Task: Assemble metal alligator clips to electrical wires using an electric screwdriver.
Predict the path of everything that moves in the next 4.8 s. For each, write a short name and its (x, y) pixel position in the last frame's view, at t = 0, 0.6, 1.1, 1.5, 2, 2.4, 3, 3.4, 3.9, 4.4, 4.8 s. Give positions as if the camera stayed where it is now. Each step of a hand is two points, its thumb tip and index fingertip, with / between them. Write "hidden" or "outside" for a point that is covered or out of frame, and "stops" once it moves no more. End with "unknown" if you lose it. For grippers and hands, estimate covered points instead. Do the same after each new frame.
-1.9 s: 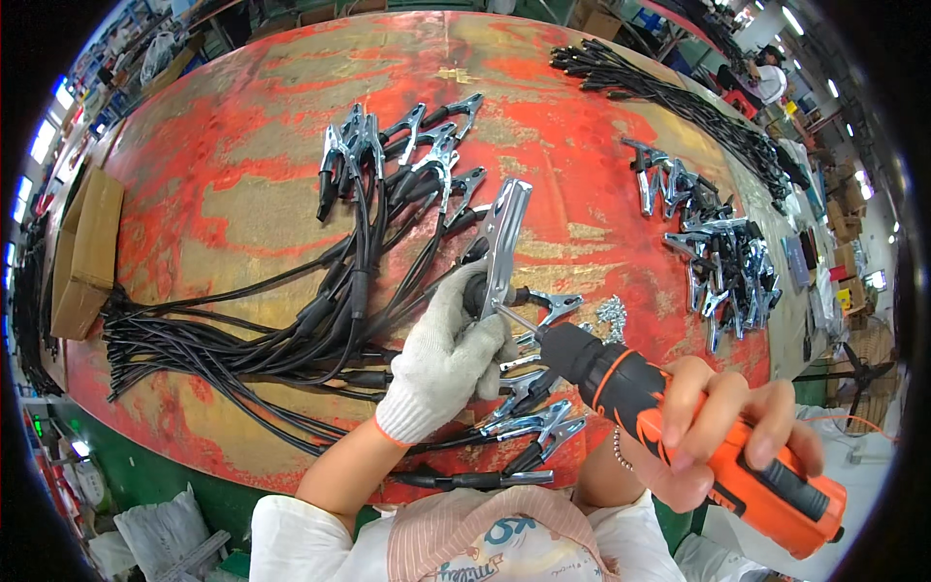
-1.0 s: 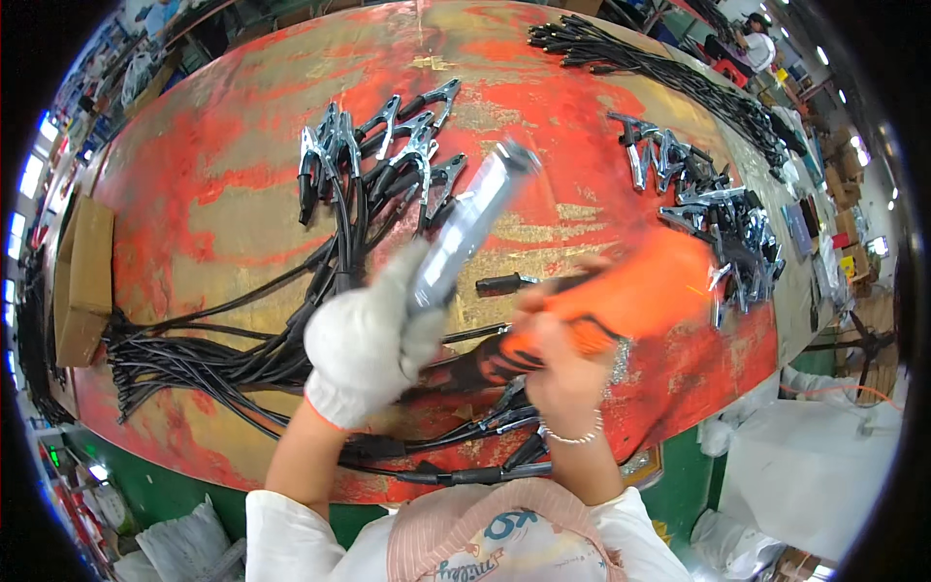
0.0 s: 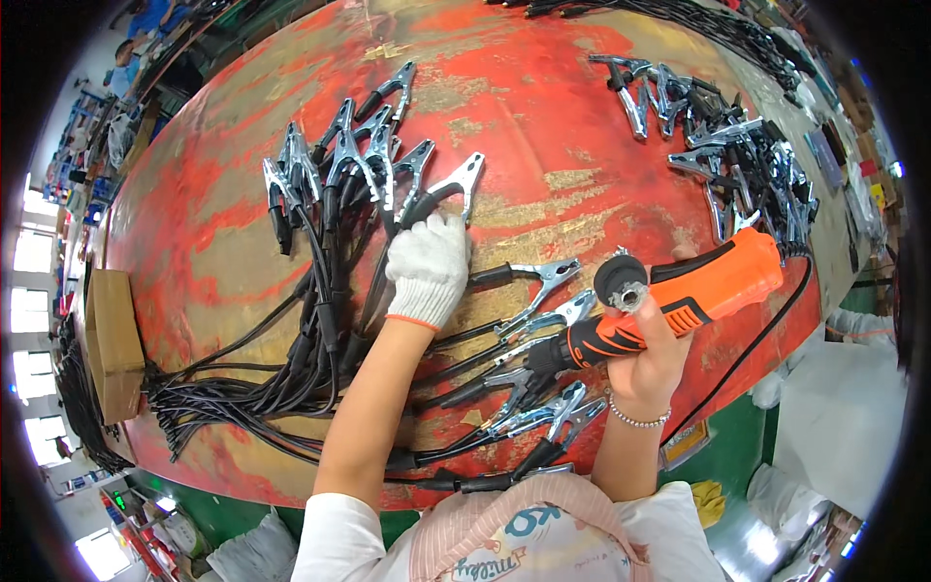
orange electric screwdriver: (669, 303) (571, 307) (534, 306) (653, 475) (641, 489) (585, 536) (624, 446) (500, 257) (659, 271) (726, 334) (749, 376)
round black nut holder: (621, 282) (477, 316) (459, 316) (419, 308) (427, 296) (437, 290) (396, 249) (490, 234) (637, 219) (708, 294) (731, 340)
alligator clip with black cable: (453, 216) (485, 217) stops
alligator clip with black cable: hidden (449, 239) (465, 252) (469, 231) (471, 221) (484, 218) (457, 166) (457, 201) (394, 128) (434, 177) (434, 177)
alligator clip with black cable: (541, 279) (541, 279) (541, 279) (541, 279) (541, 279) (541, 279) (541, 279) (541, 279) (541, 279) (541, 279) (529, 257)
left hand: (463, 238)/(441, 230) (424, 342)/(421, 298) (420, 377)/(429, 306) (441, 343)/(440, 284) (450, 330)/(445, 277) (460, 320)/(457, 278) (422, 270)/(396, 233) (419, 316)/(384, 252) (406, 194)/(389, 157) (501, 333)/(501, 311) (484, 302)/(488, 287)
right hand: (641, 303)/(675, 248) (505, 326)/(550, 265) (454, 336)/(487, 273) (670, 509)/(814, 426) (645, 563)/(815, 532) unknown

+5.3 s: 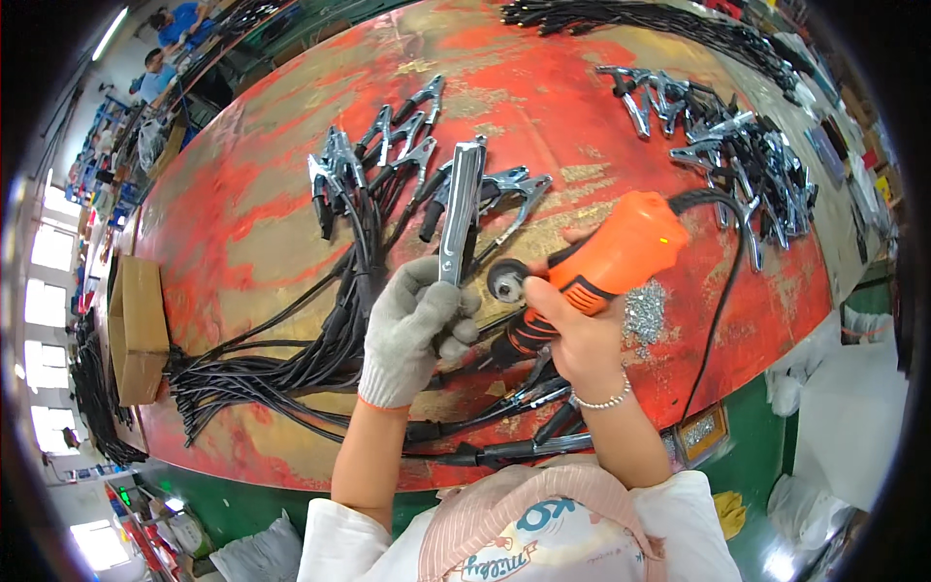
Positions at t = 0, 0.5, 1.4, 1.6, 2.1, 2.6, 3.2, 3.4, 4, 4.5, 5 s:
orange electric screwdriver: (596, 274) (537, 252) (640, 353) (629, 353) (614, 356) (527, 242) (697, 276) (726, 300) (714, 308) (603, 275) (563, 264)
round black nut holder: (508, 281) (487, 276) (453, 268) (447, 265) (455, 256) (564, 244) (700, 236) (745, 263) (634, 309) (512, 290) (495, 291)
alligator clip with black cable: (461, 211) (465, 226) (486, 217) (474, 214) (491, 206) (489, 228) (446, 179) stops
alligator clip with black cable: (576, 278) (576, 278) (576, 278) (576, 278) (576, 278) (576, 278) (576, 278) (579, 289) (590, 299) (465, 238) (476, 247)
left hand: (447, 285)/(449, 271) (436, 316)/(439, 260) (472, 287)/(474, 254) (469, 284)/(457, 245) (472, 276)/(468, 240) (445, 304)/(411, 245) (518, 292)/(527, 267) (535, 311)/(521, 300) (558, 361)/(542, 311) (471, 325)/(463, 292) (471, 348)/(476, 288)
right hand: (531, 288)/(569, 236) (464, 281)/(496, 227) (686, 403)/(840, 345) (675, 367)/(829, 360) (635, 415)/(822, 374) (454, 287)/(492, 224) (714, 249)/(732, 215) (757, 287)/(762, 243) (657, 316)/(690, 258) (537, 293)/(574, 242) (486, 306)/(517, 241)

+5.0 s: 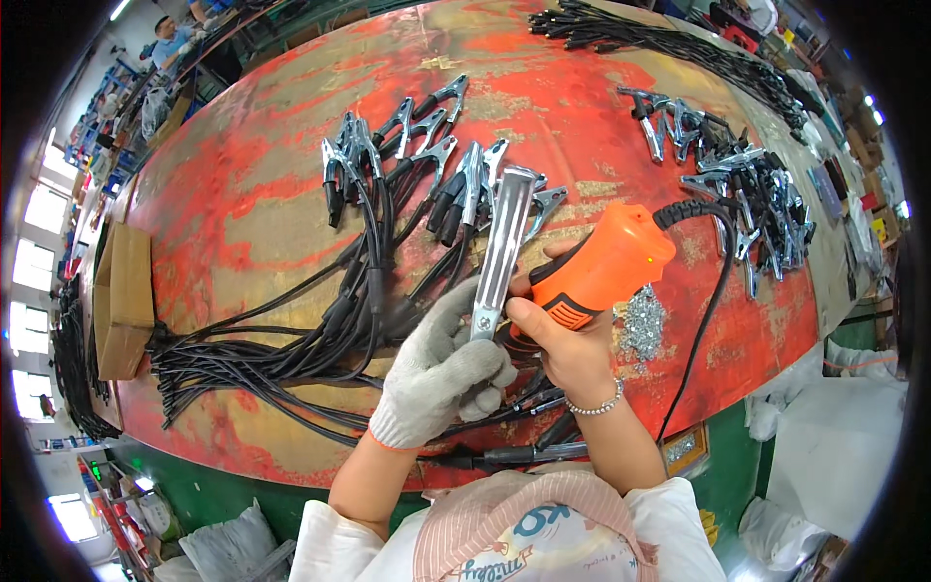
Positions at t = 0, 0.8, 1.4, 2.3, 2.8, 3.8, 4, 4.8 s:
orange electric screwdriver: (589, 276) (711, 385) (681, 405) (586, 277) (711, 329) (750, 376) (747, 386) (580, 290)
round black nut holder: (519, 296) (491, 294) (494, 291) (658, 282) (735, 278) (782, 346) (741, 377) hidden
alligator clip with black cable: (502, 250) (518, 244) (524, 243) (570, 219) (471, 183) stops
alligator clip with black cable: (566, 391) (566, 391) (566, 391) (566, 391) (566, 391) (574, 363) (561, 349) (498, 268)
left hand: (500, 350)/(502, 291) (519, 320)/(505, 278) (521, 313)/(508, 277) (518, 317)/(498, 254) (498, 399)/(510, 385) (517, 387)/(528, 366) (525, 364)/(526, 352) (476, 366)/(488, 303)
right hand: (511, 311)/(547, 249) (758, 427)/(828, 369) (678, 445)/(833, 420) (533, 295)/(555, 243) (744, 304)/(746, 281) (784, 368)/(796, 338) (748, 385)/(767, 338) (507, 322)/(539, 267)

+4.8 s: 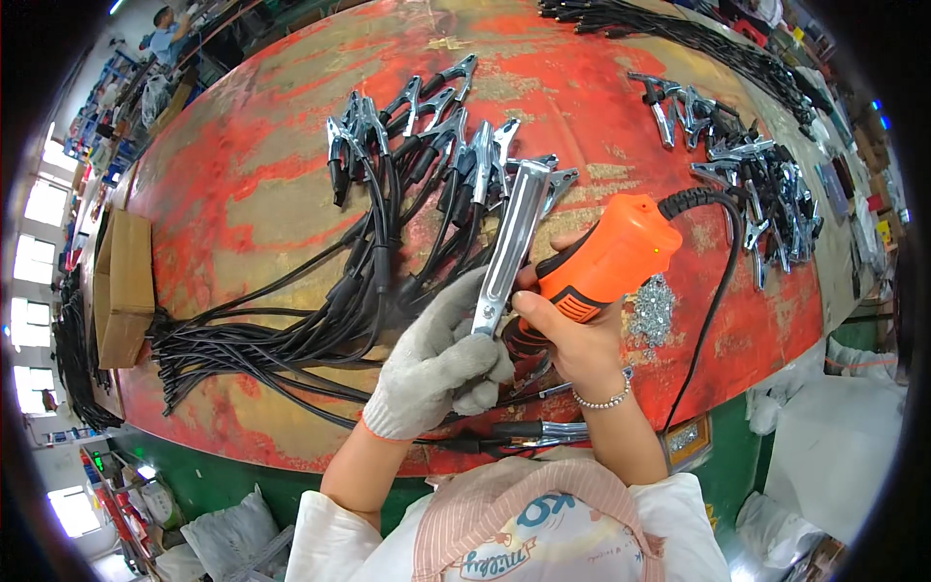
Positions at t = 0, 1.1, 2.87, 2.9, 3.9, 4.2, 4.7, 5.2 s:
orange electric screwdriver: (596, 269) (709, 405) (720, 326) (722, 326) (630, 287) (593, 269) (584, 271) (709, 402)
round black nut holder: hidden (490, 286) (744, 284) (745, 285) (547, 294) (500, 287) (487, 288) (474, 289)
alligator clip with black cable: (512, 244) (518, 236) (493, 162) (493, 162) hidden hidden hidden hidden
alligator clip with black cable: hidden hidden (549, 343) (549, 342) (497, 227) (488, 237) (499, 244) (495, 236)
left hand: (489, 345)/(500, 281) (517, 320)/(502, 266) (507, 392)/(507, 378) (509, 396)/(509, 382) (495, 322)/(481, 286) (470, 331)/(468, 279) (493, 343)/(494, 287) (496, 316)/(491, 269)
right hand: (521, 301)/(553, 244) (719, 461)/(832, 430) (753, 304)/(759, 263) (756, 307)/(763, 265) (573, 304)/(611, 252) (525, 291)/(561, 239) (509, 304)/(538, 244) (738, 462)/(845, 407)

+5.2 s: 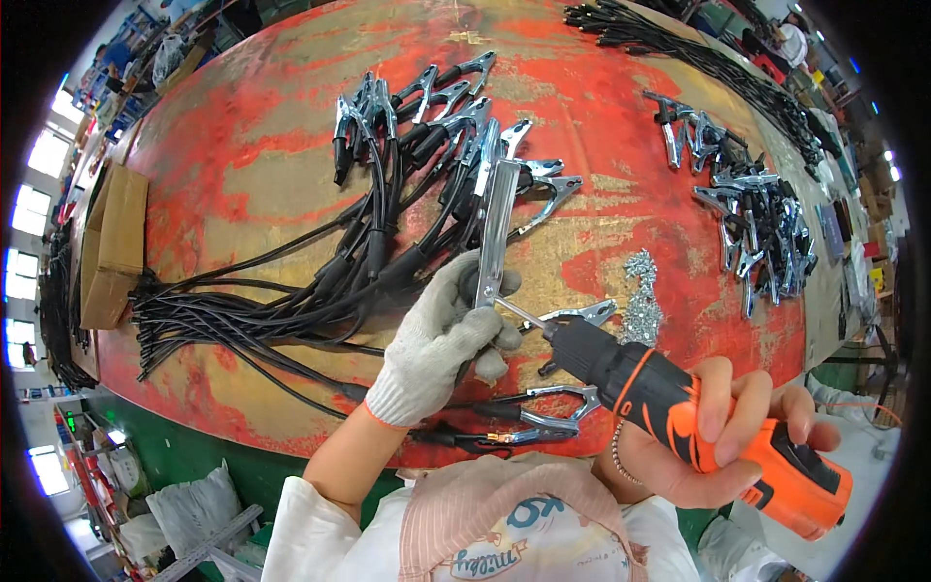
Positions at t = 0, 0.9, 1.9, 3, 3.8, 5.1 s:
orange electric screwdriver: (698, 419) (685, 418) (606, 284) (723, 369) (607, 285) (717, 414)
round black nut holder: (471, 284) (464, 283) (524, 269) (644, 365) (515, 287) (496, 289)
alligator clip with black cable: (498, 233) (493, 229) (566, 229) (493, 156) stops
alligator clip with black cable: (585, 316) (585, 316) (585, 316) (614, 319) (512, 235) (529, 244)
left hand: (491, 314)/(490, 266) (484, 312)/(481, 264) (520, 300)/(518, 219) (549, 341)/(541, 338) (488, 324)/(482, 278) (518, 325)/(507, 275)
right hand: (723, 479)/(828, 436) (711, 455)/(812, 441) (561, 290)/(572, 245) (662, 367)/(711, 318) (541, 293)/(577, 254) (759, 464)/(830, 419)

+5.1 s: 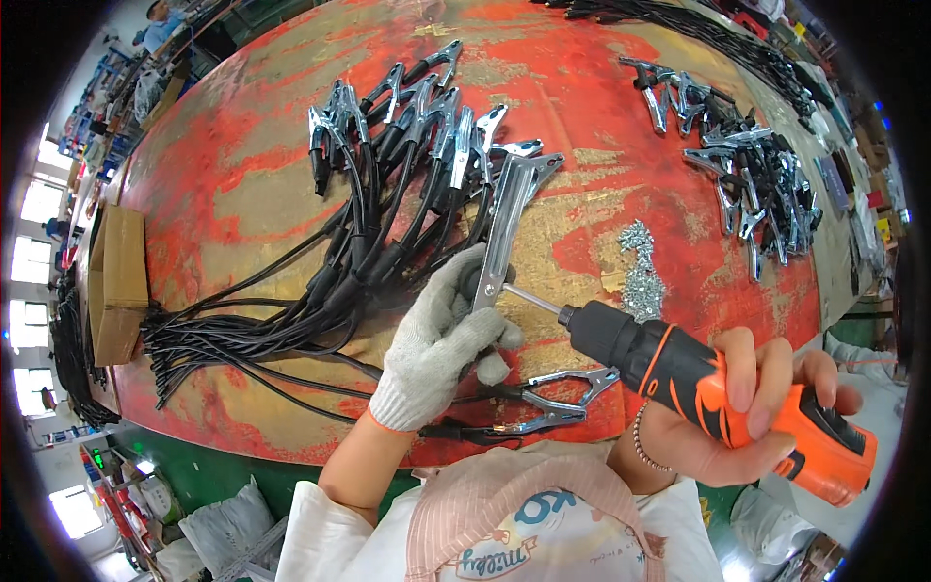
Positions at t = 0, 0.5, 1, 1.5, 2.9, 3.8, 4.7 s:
orange electric screwdriver: (716, 396) (707, 400) (686, 408) (697, 402) (716, 391) (559, 282) (681, 424)
round black nut holder: (473, 281) (464, 279) (462, 272) (474, 250) (759, 354) (468, 305) (454, 301)
alligator clip with black cable: (503, 230) (492, 227) (485, 219) (529, 194) hidden hidden hidden
alligator clip with black cable: (545, 422) (545, 422) (545, 422) (545, 422) hidden (447, 252) (477, 245)
left hand: (496, 316)/(486, 264) (492, 314)/(471, 258) (489, 305)/(472, 249) (484, 283)/(450, 221) (498, 428)/(500, 416) (443, 347)/(455, 288) (481, 328)/(466, 278)
right hand: (765, 454)/(847, 394) (753, 446)/(841, 397) (690, 450)/(824, 437) (770, 482)/(827, 422) (762, 384)/(784, 335) (485, 310)/(523, 253) (724, 501)/(839, 456)

